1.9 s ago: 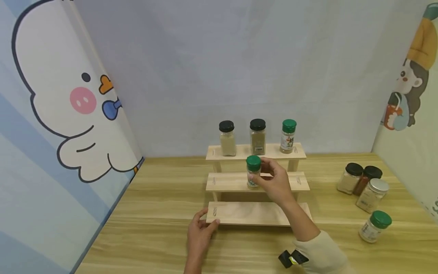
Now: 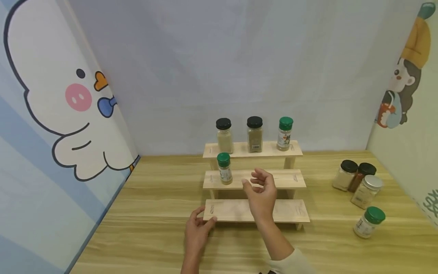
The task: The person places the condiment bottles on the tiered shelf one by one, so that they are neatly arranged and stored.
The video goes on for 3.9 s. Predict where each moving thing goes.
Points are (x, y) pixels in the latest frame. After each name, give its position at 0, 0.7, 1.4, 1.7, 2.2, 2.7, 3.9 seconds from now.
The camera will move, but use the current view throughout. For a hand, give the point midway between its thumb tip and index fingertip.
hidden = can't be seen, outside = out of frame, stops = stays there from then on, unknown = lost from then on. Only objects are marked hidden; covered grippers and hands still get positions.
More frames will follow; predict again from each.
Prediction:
green-capped bottle of white seasoning: (369, 222) (369, 222) (369, 222) (369, 222) (369, 222) (369, 222) (356, 206)
right hand: (245, 173) (279, 177) (313, 190) (343, 194) (374, 203) (370, 206) (347, 193)

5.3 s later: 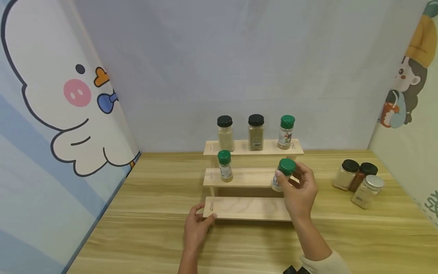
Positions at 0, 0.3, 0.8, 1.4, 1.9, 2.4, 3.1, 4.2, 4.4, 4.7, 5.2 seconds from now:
green-capped bottle of white seasoning: (283, 175) (272, 168) (263, 165) (257, 166) stops
right hand: (279, 165) (269, 160) (259, 156) (252, 157) (268, 166) (298, 172) (335, 182) (361, 189) (360, 185) stops

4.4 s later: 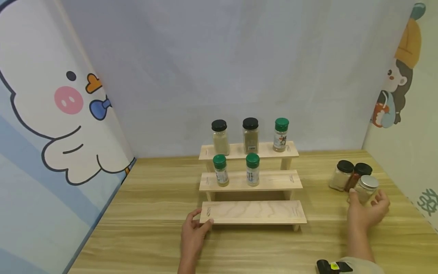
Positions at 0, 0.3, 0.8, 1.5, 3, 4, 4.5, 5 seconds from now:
silver-lidded glass spice jar: (364, 190) (365, 189) (365, 189) (367, 195) (319, 176) (287, 166) (283, 166) (283, 166)
right hand: (356, 185) (355, 184) (354, 183) (354, 187) (312, 171) (281, 162) stops

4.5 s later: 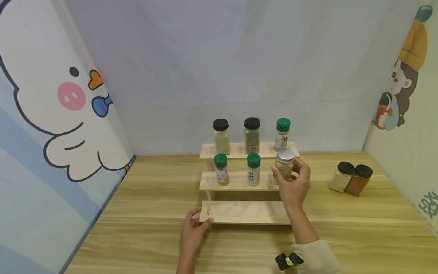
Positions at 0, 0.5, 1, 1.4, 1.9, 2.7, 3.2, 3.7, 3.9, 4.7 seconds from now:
black-lidded jar of red spice: (359, 180) (359, 180) (359, 180) (359, 180) (359, 180) (359, 180) (358, 179) (358, 182) (364, 183) (360, 197)
right hand: (278, 162) (280, 163) (305, 174) (327, 180) (343, 182) (355, 177) (352, 174) (350, 178) (354, 179) (348, 190)

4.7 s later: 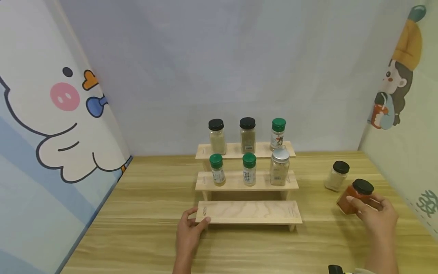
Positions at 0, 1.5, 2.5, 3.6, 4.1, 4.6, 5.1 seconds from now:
black-lidded jar of red spice: (355, 196) (329, 201) (290, 198) (248, 200) (239, 201) (236, 199) (236, 199)
right hand: (345, 190) (321, 197) (286, 195) (245, 196) (235, 198) (231, 196) (231, 197)

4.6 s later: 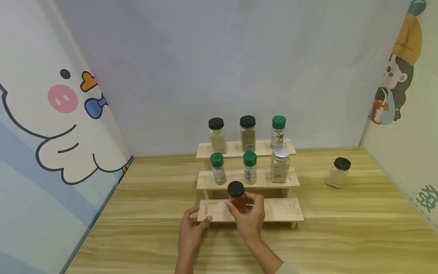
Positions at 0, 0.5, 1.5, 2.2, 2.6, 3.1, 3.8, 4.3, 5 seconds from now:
right hand: (232, 195) (232, 196) (296, 193) (316, 187) (322, 183) (329, 176) (331, 169) (330, 167) (333, 173)

